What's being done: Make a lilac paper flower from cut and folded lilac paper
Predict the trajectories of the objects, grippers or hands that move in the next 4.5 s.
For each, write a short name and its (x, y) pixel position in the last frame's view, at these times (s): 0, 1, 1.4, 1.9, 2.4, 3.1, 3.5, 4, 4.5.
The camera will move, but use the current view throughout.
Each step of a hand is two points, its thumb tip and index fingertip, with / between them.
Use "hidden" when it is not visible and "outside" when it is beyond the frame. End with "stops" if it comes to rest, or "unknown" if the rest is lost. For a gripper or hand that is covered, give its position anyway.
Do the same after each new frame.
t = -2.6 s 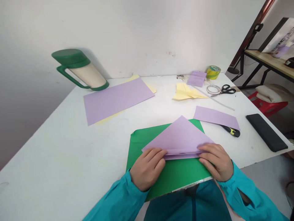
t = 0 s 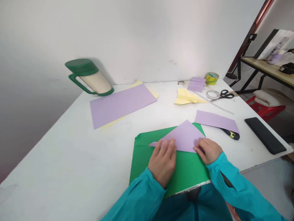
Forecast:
left hand: (176, 153)/(178, 148) (167, 155)/(170, 152) (166, 160)/(170, 154) (175, 179)/(172, 161) (166, 164)/(171, 159) (162, 149)/(163, 145) (189, 168)/(187, 150) (172, 169)/(161, 148) (198, 174)/(192, 150)
right hand: (194, 147)/(197, 149) (192, 146)/(195, 146) (193, 153)/(195, 152) (200, 169)/(195, 156) (198, 159)/(195, 156) (195, 148)/(198, 148) (195, 148)/(199, 149) (195, 148)/(201, 146) (196, 147)/(201, 146)

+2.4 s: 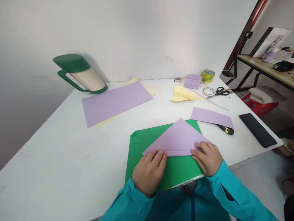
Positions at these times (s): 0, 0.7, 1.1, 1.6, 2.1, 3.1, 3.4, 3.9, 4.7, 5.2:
lilac paper triangle: (180, 140) (180, 136) (180, 136) (180, 136) (180, 136) (180, 137) (180, 137) (181, 136) (181, 136) (184, 110)
left hand: (162, 160)/(167, 155) (158, 145)/(159, 142) (185, 163)/(183, 146) (168, 164)/(157, 144) (194, 168)/(187, 145) (174, 165)/(159, 145) (165, 164)/(150, 147) (174, 155)/(179, 148) (182, 152)/(183, 149) (171, 129)/(172, 125)
right hand: (194, 154)/(191, 151) (191, 144)/(194, 144) (191, 144)/(195, 145) (191, 144)/(197, 142) (192, 143)/(197, 142) (198, 164)/(201, 145) (204, 162)/(207, 145) (205, 157)/(207, 145) (209, 150)/(207, 146) (220, 148)/(233, 137)

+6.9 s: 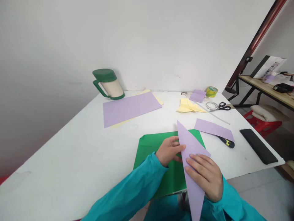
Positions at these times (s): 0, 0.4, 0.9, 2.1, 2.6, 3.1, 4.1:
lilac paper triangle: (194, 161) (205, 153) (193, 175) (196, 147) (192, 136) (187, 133) (192, 136)
left hand: (192, 146)/(186, 142) (186, 142)/(179, 141) (182, 149)/(183, 141) (195, 142)/(192, 146) (197, 148)/(200, 154) (178, 145)/(182, 148) (180, 148)/(178, 141)
right hand: (195, 174)/(185, 168) (212, 160)/(208, 152) (210, 142)/(202, 142) (210, 160)/(213, 144) (196, 149)/(191, 155) (202, 147)/(200, 142) (201, 147)/(202, 139)

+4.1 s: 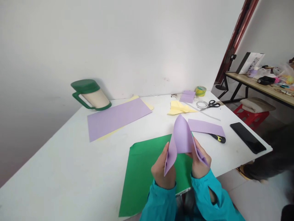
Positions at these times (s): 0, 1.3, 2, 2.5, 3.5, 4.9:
lilac paper triangle: (182, 138) (182, 138) (179, 137) (178, 138) (166, 141) (162, 141)
left hand: (171, 151)/(168, 145) (169, 149)/(170, 147) (150, 147)/(155, 153) (143, 151)/(149, 152) (171, 151)/(172, 153) (170, 150)/(168, 153)
right hand: (191, 147)/(193, 138) (194, 145)/(190, 143) (202, 142)/(196, 145) (207, 141)/(203, 138) (183, 147)/(180, 150) (195, 141)/(195, 146)

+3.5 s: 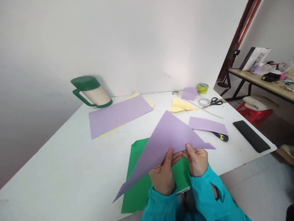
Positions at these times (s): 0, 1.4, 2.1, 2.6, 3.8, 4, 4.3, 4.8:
lilac paper triangle: (168, 139) (164, 139) (171, 138) (178, 134) (170, 137) (176, 139) (181, 141) (195, 189)
left hand: (173, 149)/(174, 151) (172, 149)/(170, 151) (177, 147)/(178, 149) (169, 145)/(174, 153) (175, 149)/(171, 152) (178, 148)/(176, 151) (171, 145)/(170, 151) (187, 176)/(187, 180)
right hand: (185, 146)/(182, 149) (198, 140)/(197, 144) (185, 149)/(184, 150) (192, 144)/(188, 151) (215, 139)/(204, 149) (196, 145)/(195, 146) (187, 163)/(194, 147) (190, 150)/(184, 145)

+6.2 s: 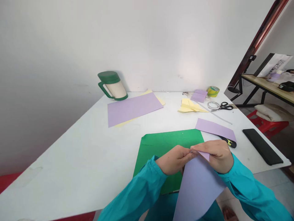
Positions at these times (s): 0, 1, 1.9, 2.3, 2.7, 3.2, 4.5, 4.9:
lilac paper triangle: (198, 184) (199, 153) (203, 147) (197, 142) (196, 141) (196, 132) (177, 132) (177, 133)
left hand: (201, 154)/(190, 169) (187, 129)/(188, 130) (198, 156)/(198, 140) (192, 147)/(189, 130) (193, 148)/(190, 134) (189, 137)/(182, 126) (174, 139)/(175, 138) (174, 141)/(175, 138)
right hand: (198, 153)/(188, 150) (202, 218)/(188, 213) (200, 174)/(195, 178) (200, 169)/(191, 168) (201, 171)/(189, 168) (199, 156)/(197, 150) (203, 139)/(197, 148) (209, 137)/(207, 139)

